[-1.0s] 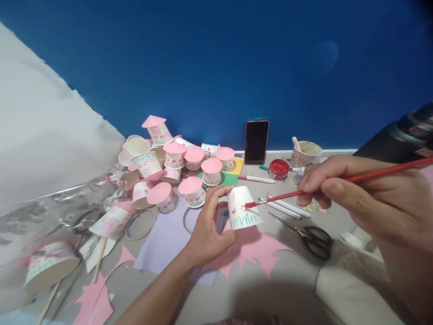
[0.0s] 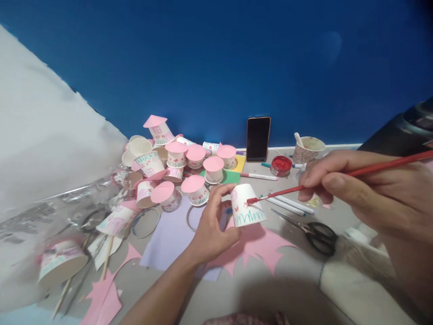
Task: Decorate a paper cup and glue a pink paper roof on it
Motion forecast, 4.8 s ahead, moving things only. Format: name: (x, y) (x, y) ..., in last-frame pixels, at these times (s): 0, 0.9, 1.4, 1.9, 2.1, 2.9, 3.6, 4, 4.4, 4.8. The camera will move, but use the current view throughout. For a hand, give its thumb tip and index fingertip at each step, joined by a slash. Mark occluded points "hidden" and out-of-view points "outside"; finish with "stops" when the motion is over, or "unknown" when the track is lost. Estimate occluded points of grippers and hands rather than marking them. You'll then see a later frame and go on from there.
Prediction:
long red paintbrush: (342, 177) (355, 164) (345, 163) (339, 170) (339, 172) (339, 173) (339, 174) (340, 173) (340, 173) (350, 171)
left hand: (244, 227)/(238, 188) (243, 222)/(233, 185) (235, 224)/(233, 187) (238, 227)/(238, 190) (238, 228)/(239, 190) (242, 229)/(243, 192) stops
right hand: (314, 177)/(306, 196) (326, 162)/(321, 176) (315, 168)/(314, 176) (305, 172)/(305, 186) (304, 175)/(303, 191) (302, 177)/(302, 191) (305, 177)/(305, 189) (307, 175)/(308, 188) (308, 175)/(308, 188) (329, 166)/(323, 184)

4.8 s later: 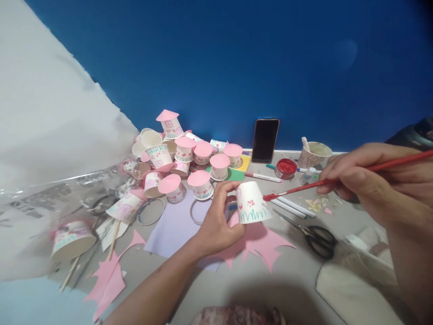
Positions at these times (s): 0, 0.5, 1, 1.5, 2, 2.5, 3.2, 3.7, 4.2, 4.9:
white paper cup with painted decorations: (252, 203) (253, 204) (254, 205) (257, 208) (258, 210) stops
long red paintbrush: (355, 172) (365, 174) (365, 173) (372, 172) (378, 171) (380, 176) (385, 174) (389, 174) (395, 177) (402, 175)
left hand: (244, 223)/(243, 186) (246, 224)/(244, 186) (246, 226)/(246, 187) (248, 229)/(249, 189) (250, 232)/(250, 190) (247, 233)/(253, 192) (249, 233)/(252, 192) (254, 232)/(252, 191) stops
right hand: (335, 167)/(328, 183) (328, 173)/(327, 189) (325, 174)/(323, 189) (327, 176)/(325, 191) (334, 173)/(334, 192) (334, 181)/(336, 199) (333, 185)/(334, 199) (341, 180)/(342, 196) (341, 186)/(342, 201) (354, 178)/(352, 193)

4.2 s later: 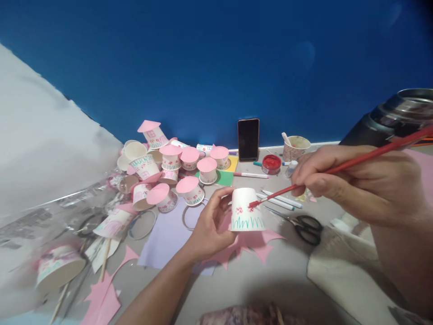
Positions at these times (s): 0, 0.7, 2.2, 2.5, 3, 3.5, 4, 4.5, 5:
white paper cup with painted decorations: (246, 210) (246, 210) (245, 205) (240, 201) (233, 198) (248, 194) (244, 198) (245, 201) (230, 204)
long red paintbrush: (342, 167) (347, 164) (289, 191) (347, 149) (360, 139) (425, 80) (312, 117) (317, 164) (304, 192)
left hand: (244, 232)/(237, 192) (244, 231)/(237, 192) (239, 227)/(234, 189) (234, 218)/(231, 186) (228, 213)/(223, 183) (247, 209)/(235, 179) (244, 208)/(232, 181) (246, 212)/(234, 184) (228, 222)/(227, 189)
right hand: (303, 179)/(306, 193) (313, 170)/(313, 184) (261, 205)/(242, 165) (293, 144)/(275, 143) (295, 138)/(281, 145) (362, 66)/(309, 110) (297, 94)/(273, 130) (312, 149)/(286, 163) (276, 194)/(273, 200)

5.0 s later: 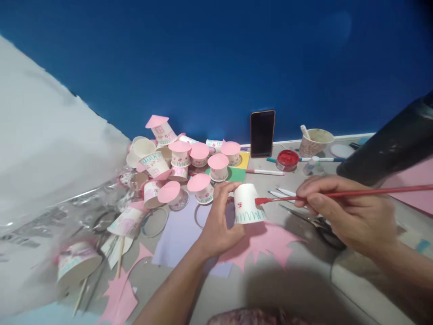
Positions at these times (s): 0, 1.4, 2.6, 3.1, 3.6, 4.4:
white paper cup with painted decorations: (248, 204) (249, 209) (253, 212) (254, 212) stops
long red paintbrush: (345, 194) (338, 210) (350, 208) (350, 201) (355, 196) (354, 196)
left hand: (245, 223)/(244, 187) (245, 227)/(248, 191) (258, 234)/(252, 194) stops
right hand: (306, 195)/(302, 202) (299, 210)/(296, 217) (304, 207)/(303, 216) (307, 202)/(307, 211) (306, 197)/(306, 209) (307, 195)/(309, 209)

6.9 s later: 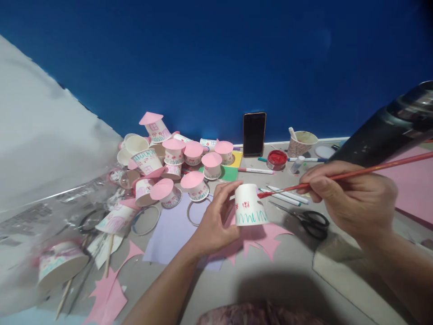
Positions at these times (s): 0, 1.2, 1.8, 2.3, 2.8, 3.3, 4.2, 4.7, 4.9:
long red paintbrush: (345, 175) (351, 189) (355, 184) (355, 185) (356, 182) (361, 183) (366, 182) (362, 184) (366, 180)
right hand: (306, 176)/(305, 187) (300, 192)/(301, 199) (303, 188)/(304, 196) (303, 190)/(305, 197) (302, 188)/(303, 197) (306, 185)/(308, 194) (311, 185)/(313, 193) (307, 188)/(312, 196) (311, 183)/(314, 192)

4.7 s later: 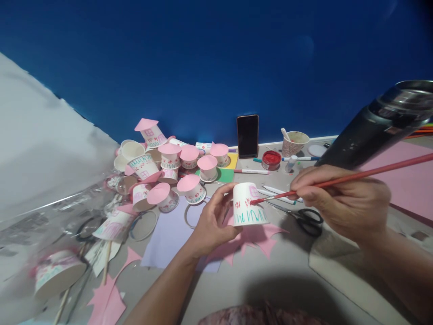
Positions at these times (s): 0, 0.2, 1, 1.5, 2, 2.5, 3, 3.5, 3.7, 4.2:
long red paintbrush: (342, 180) (345, 176) (350, 171) (348, 177) (351, 176) (352, 173) (356, 176) stops
right hand: (294, 186)/(298, 193) (297, 181)/(300, 189) (307, 174)/(308, 183) (295, 184)/(298, 195) (295, 184)/(298, 194) (296, 183)/(298, 193) (299, 184)/(298, 195) (296, 187)/(297, 196) (299, 185)/(300, 194) (299, 186)/(301, 195)

